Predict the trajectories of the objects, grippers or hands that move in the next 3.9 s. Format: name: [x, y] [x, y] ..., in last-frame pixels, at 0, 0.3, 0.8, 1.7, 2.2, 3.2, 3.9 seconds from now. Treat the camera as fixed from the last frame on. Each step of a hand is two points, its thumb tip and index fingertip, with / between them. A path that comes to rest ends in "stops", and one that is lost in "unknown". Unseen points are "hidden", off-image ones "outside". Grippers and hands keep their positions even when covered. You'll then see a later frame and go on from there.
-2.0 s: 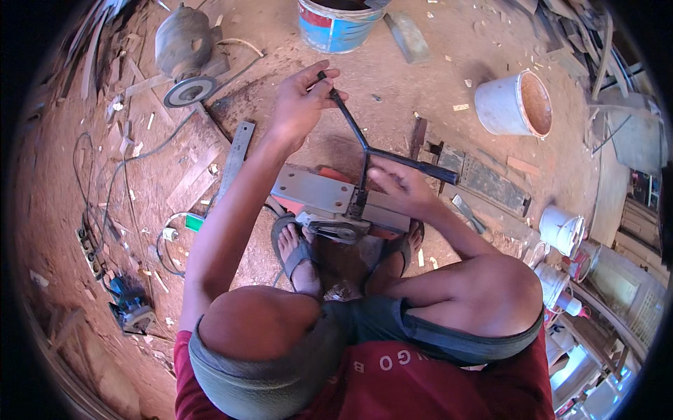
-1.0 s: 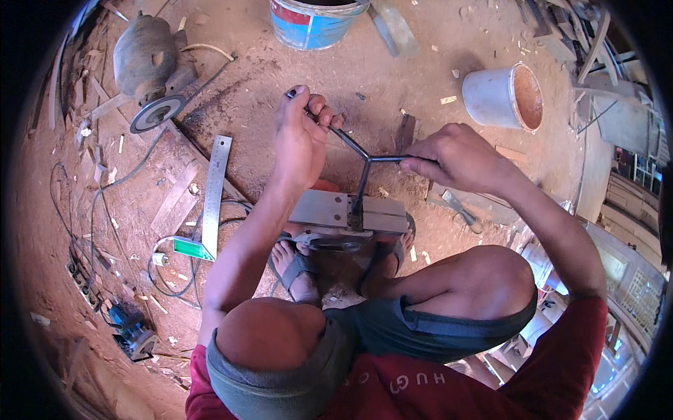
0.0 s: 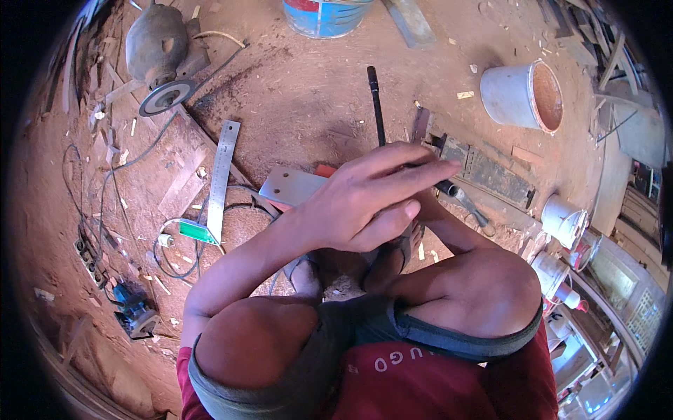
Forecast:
left hand: [414, 211]/[445, 166] [342, 182]/[342, 167] [379, 190]/[358, 186] [381, 187]/[376, 169] [378, 187]/[370, 176] [380, 185]/[370, 170] [387, 182]/[382, 172]
right hand: [368, 181]/[363, 152] [363, 164]/[353, 153] [380, 158]/[361, 145] [385, 156]/[365, 143] [385, 159]/[366, 145] [386, 156]/[369, 142] [385, 161]/[368, 144]

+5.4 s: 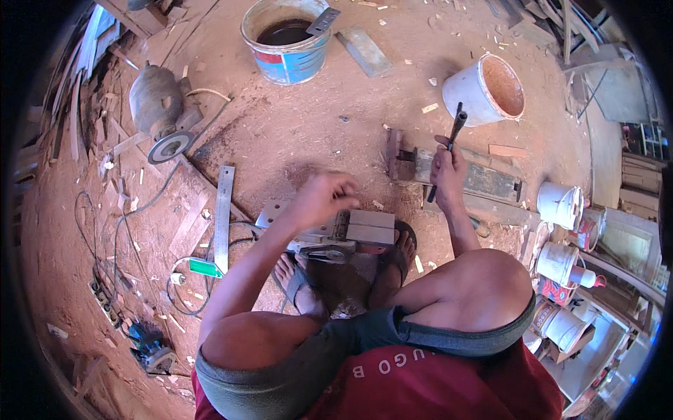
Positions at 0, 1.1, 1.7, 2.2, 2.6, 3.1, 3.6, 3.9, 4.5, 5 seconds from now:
black Y-shaped socket wrench: [449, 147] [396, 142] stops
steel try square with green handle: [223, 220] [223, 220] [223, 220] [223, 220] [223, 220] [223, 222] [171, 180] [275, 164] [330, 177] [326, 173]
small metal blade clamp plate: [343, 224] [340, 225] [334, 230] [439, 161] stops
left hand: [349, 204]/[354, 186] [331, 266]/[337, 250] [334, 260]/[323, 250] [325, 266]/[328, 252] [317, 273]/[303, 238] [238, 249]/[212, 234] [166, 171]/[195, 141] [153, 138]/[179, 106] [235, 235]/[234, 216] [310, 265]/[329, 211]
right hand: [440, 150]/[435, 140] [359, 223]/[342, 223] [341, 224]/[334, 220] [442, 157]/[440, 153] [442, 156]/[444, 154] [401, 136]/[393, 120] [297, 167]/[277, 183] [381, 158]/[367, 152] [407, 153]/[397, 158] [408, 154]/[397, 160]

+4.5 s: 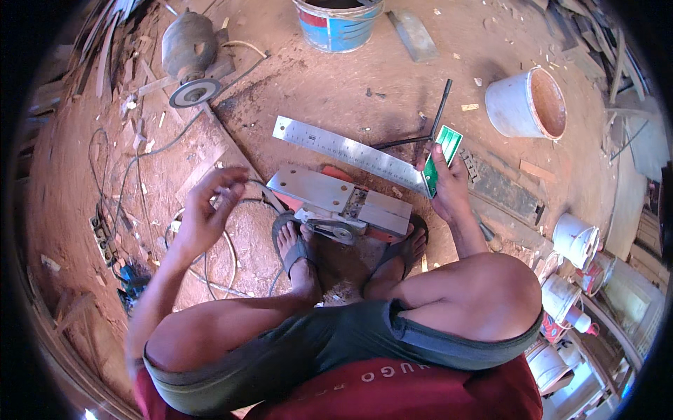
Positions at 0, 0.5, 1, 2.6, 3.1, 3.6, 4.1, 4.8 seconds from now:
orange and silver electric planer: [341, 205] [342, 209] [332, 193] [304, 163] stops
steel try square with green handle: [353, 152] [350, 147] [349, 124] [299, 128] [305, 129] [310, 128] [314, 128] [316, 128]
left hand: [241, 191]/[244, 172] [314, 239]/[345, 187] [292, 216]/[330, 161] [340, 201]/[356, 194] [330, 188]/[357, 176] [328, 185]/[355, 175] [330, 183]/[359, 175] [324, 185]/[355, 175]
right hand: [439, 145]/[427, 149] [439, 147]/[427, 150] [440, 125]/[426, 124] [382, 92]/[380, 102] [386, 92]/[383, 101] [383, 89]/[379, 98] stops

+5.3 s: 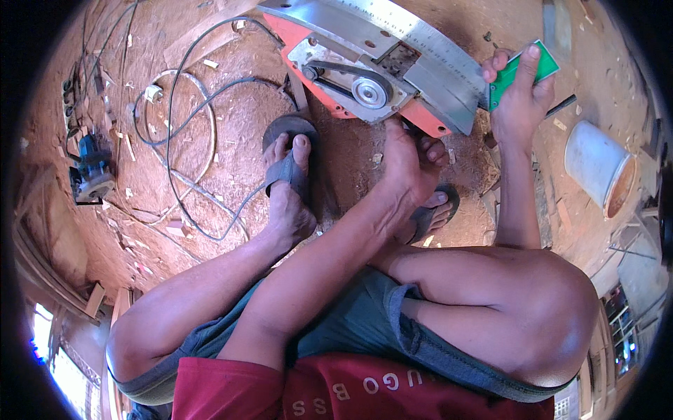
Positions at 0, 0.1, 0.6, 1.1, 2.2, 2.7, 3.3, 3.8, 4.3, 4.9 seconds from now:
orange and silver electric planer: [369, 67] [372, 65] [369, 67] [370, 70] [373, 72] [371, 76] [369, 76] [370, 73] [370, 72] [387, 69]
steel try square with green handle: [405, 25] [405, 24] [410, 30] [409, 31] [398, 24] [395, 34] [391, 37] [401, 42] [410, 48] [425, 40]
left hand: [384, 104]/[427, 118] [386, 106]/[428, 117] [400, 116]/[428, 117] [400, 114]/[431, 117] [392, 107]/[432, 116] [391, 106]/[432, 116] [388, 109]/[428, 117] [391, 108]/[432, 116] [390, 105]/[431, 116] [405, 109]/[443, 118]
right hand: [534, 49]/[518, 55] [535, 50]/[520, 56] [536, 53]/[521, 60] [537, 54]/[520, 64] [555, 63]/[535, 67] [562, 77]/[538, 80] [554, 82]/[531, 85] [553, 82]/[530, 86] [553, 83]/[531, 87] [558, 83]/[538, 87]

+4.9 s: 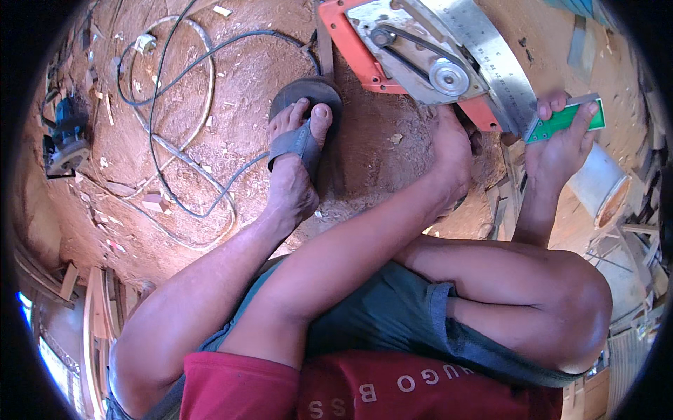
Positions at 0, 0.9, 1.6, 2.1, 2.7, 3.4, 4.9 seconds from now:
orange and silver electric planer: [420, 49] [431, 51] [405, 50] [423, 35] [461, 29] outside [423, 35]
steel try square with green handle: [475, 31] [474, 14] [446, 17] [508, 7] [568, 62] [574, 100] [481, 15]
left hand: [432, 93]/[468, 109] [443, 102]/[474, 115] [436, 116]/[434, 117] [431, 98]/[477, 75] [436, 64]/[488, 12] outside [411, 102]/[462, 70]
right hand: [594, 107]/[574, 104] [600, 113]/[578, 106] [590, 107]/[571, 104] [602, 117]/[585, 112] [604, 162]/[590, 151] [603, 180]/[592, 169] [577, 73]/[557, 70]

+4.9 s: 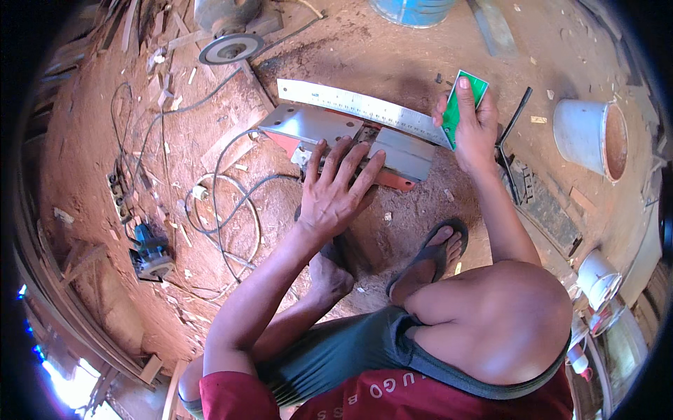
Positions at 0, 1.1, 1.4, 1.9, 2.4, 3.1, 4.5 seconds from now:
orange and silver electric planer: [349, 145] [351, 147] [351, 146] [351, 146] [349, 150] [348, 151] [369, 155]
steel try square with green handle: [368, 107] [348, 118] [348, 117] [355, 120] [363, 125] [348, 116] [425, 60]
left hand: [371, 191]/[381, 154] [376, 187]/[382, 154] [374, 187]/[382, 154] [374, 187]/[385, 151] [349, 193]/[350, 159] [353, 185]/[352, 158] [311, 138]/[324, 88]
right hand: [462, 78]/[452, 90] [455, 82]/[445, 91] [456, 81]/[444, 92] [457, 80]/[450, 92] [457, 77]/[451, 90] [457, 80]/[448, 94] outside

